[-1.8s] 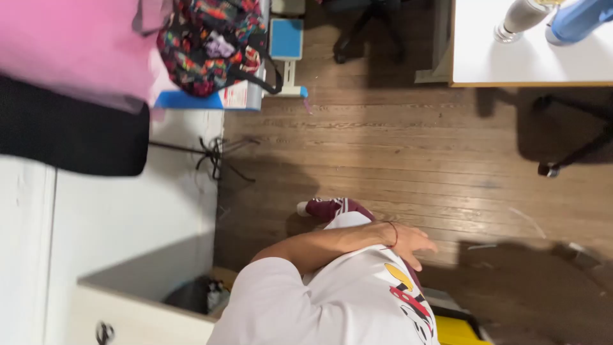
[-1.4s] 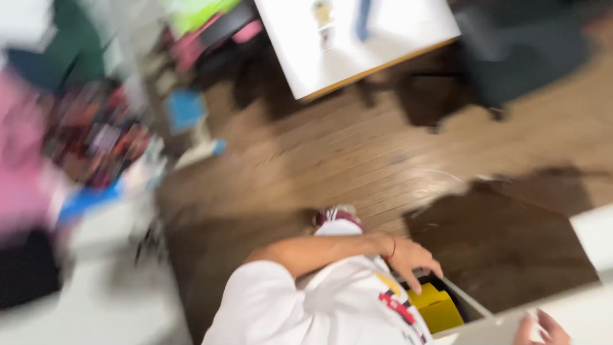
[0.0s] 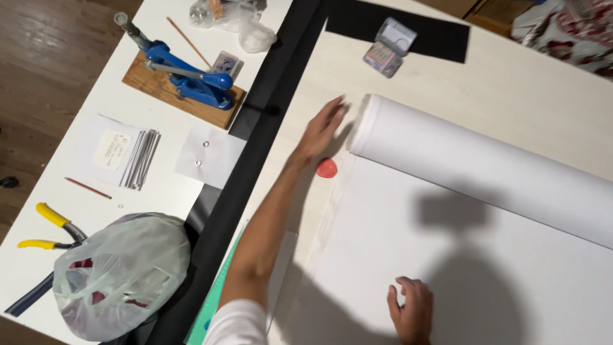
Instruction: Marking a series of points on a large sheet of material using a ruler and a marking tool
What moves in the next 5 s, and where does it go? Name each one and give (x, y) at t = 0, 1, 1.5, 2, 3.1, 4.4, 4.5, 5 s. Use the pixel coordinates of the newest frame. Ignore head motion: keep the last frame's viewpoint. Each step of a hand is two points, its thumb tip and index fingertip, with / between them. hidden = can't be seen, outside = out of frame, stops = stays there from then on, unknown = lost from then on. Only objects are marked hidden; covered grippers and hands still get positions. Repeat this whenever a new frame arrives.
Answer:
red tailor's chalk: (327, 169) (327, 169) (368, 241) (416, 324) outside outside outside (320, 180)
folded white sheet: (280, 273) (280, 273) (280, 273) (280, 273) (280, 273) (251, 267) (252, 274) (258, 277)
left hand: (342, 112)/(344, 98) (350, 130)/(347, 125) (342, 173)/(348, 164) (425, 328)/(421, 308) outside (239, 326)/(199, 311) (237, 337)/(208, 318) (198, 311)/(204, 303)

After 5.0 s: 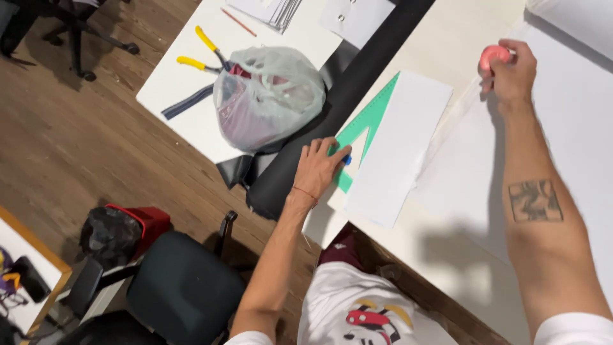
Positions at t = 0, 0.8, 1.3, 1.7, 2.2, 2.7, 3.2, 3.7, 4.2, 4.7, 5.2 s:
red tailor's chalk: (493, 58) (481, 29) (481, 29) (481, 29) hidden hidden hidden hidden hidden hidden hidden
blue tailor's chalk: (347, 160) (430, 199) outside outside outside outside outside outside outside outside outside
left hand: (337, 157)/(346, 150) (432, 208)/(432, 193) (410, 220)/(414, 202) (488, 245)/(491, 221) outside outside outside outside outside outside outside
right hand: (497, 66)/(498, 44) (443, 198)/(424, 196) outside outside outside outside outside outside outside outside outside

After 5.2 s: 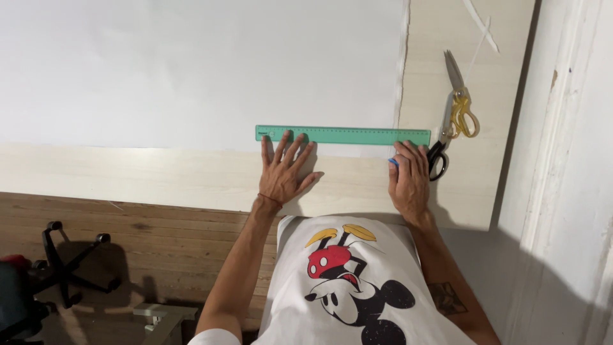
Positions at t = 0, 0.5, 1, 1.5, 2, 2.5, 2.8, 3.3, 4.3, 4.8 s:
blue tailor's chalk: (394, 162) (395, 163) (396, 163) (396, 162) (395, 162) (431, 132) (421, 123) (416, 125) stops
left hand: (321, 173)/(315, 143) (320, 173)/(315, 145) (321, 171)/(314, 143) (320, 172)/(315, 142) (336, 174)/(328, 143) stops
right hand: (390, 164)/(394, 160) (391, 163)/(395, 160) (393, 163)/(395, 160) (392, 162)/(395, 159) (392, 163)/(395, 159) (429, 132)/(426, 126) (417, 122)/(421, 114) (413, 123)/(415, 115) stops

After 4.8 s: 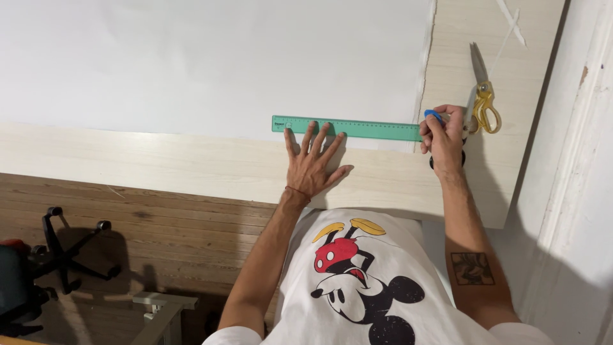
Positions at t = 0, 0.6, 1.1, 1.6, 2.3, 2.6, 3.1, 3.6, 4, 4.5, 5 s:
blue tailor's chalk: (434, 116) (367, 109) (350, 115) (351, 115) (353, 114) (353, 112) (352, 113) (353, 110) (360, 92) (333, 94) (281, 109)
left hand: (351, 166)/(344, 134) (349, 165)/(343, 134) (348, 164)/(342, 133) (346, 162)/(340, 131) (345, 161)/(339, 131) (345, 162)/(339, 131) (345, 162)/(338, 131) (345, 163)/(338, 132) (345, 163)/(339, 132) (343, 170)/(333, 132) (341, 177)/(333, 137)
right hand: (430, 116)/(437, 109) (363, 112)/(366, 104) (345, 119)/(347, 109) (345, 119)/(347, 111) (347, 118)/(348, 111) (347, 116)/(348, 109) (344, 116)/(346, 110) (341, 117)/(346, 111) (352, 92)/(355, 85) (330, 93)/(334, 86) (278, 111)/(275, 104)

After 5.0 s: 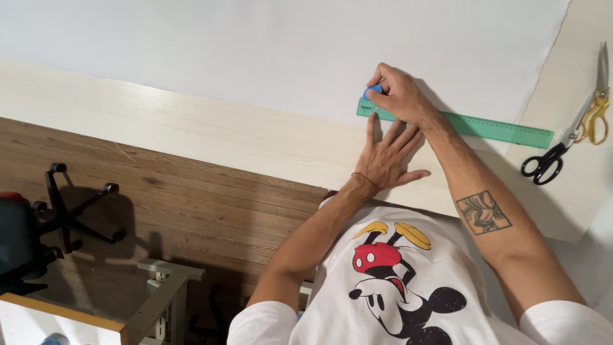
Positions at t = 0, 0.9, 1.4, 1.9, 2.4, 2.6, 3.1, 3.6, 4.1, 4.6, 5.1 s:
blue tailor's chalk: (374, 91) (375, 89) (377, 85) (392, 67) (395, 134) (378, 133) (370, 138) (364, 136) (362, 132) (363, 131) (323, 67)
green straight ruler: (454, 124) (450, 121) (454, 122) (457, 126) (348, 108) (341, 104) (329, 102) (316, 96) (314, 94) (313, 93) (309, 92)
left hand: (429, 174)/(426, 129) (427, 169)/(421, 128) (429, 169)/(423, 127) (427, 173)/(426, 129) (325, 155)/(321, 108) (315, 156)/(312, 108) (313, 146)/(305, 105) (296, 140)/(288, 102) (293, 138)/(288, 99) (293, 138)/(287, 98) (289, 134)/(284, 95)
right hand: (370, 93)/(368, 84) (371, 90)/(374, 89) (370, 87)/(375, 84) (389, 63)/(393, 58) (389, 136)/(395, 130) (370, 136)/(380, 131) (363, 141)/(371, 137) (360, 137)/(367, 133) (357, 136)/(364, 131) (357, 133)/(364, 129) (323, 71)/(324, 52)

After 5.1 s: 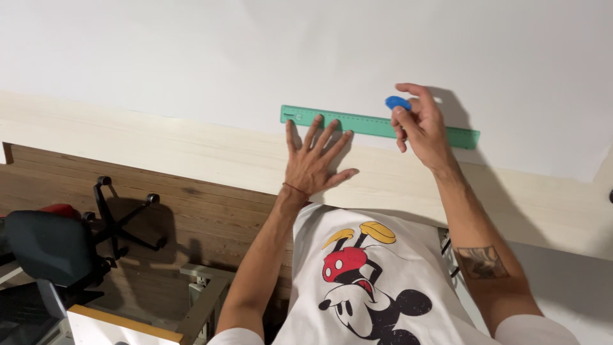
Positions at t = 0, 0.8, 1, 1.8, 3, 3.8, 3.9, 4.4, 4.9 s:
blue tailor's chalk: (397, 103) (372, 114) (371, 113) (372, 109) (364, 108) (301, 104) stops
green straight ruler: (380, 127) (371, 124) (370, 124) (370, 124) (371, 129) (363, 128) stops
left hand: (358, 169)/(354, 131) (353, 168)/(349, 131) (352, 167)/(349, 131) (352, 166)/(349, 130) (330, 176)/(322, 129) (318, 188)/(319, 136) stops
right hand: (398, 108)/(399, 88) (369, 118)/(368, 108) (368, 118)/(367, 108) (368, 114)/(366, 104) (359, 111)/(365, 101) (296, 109)/(297, 99) stops

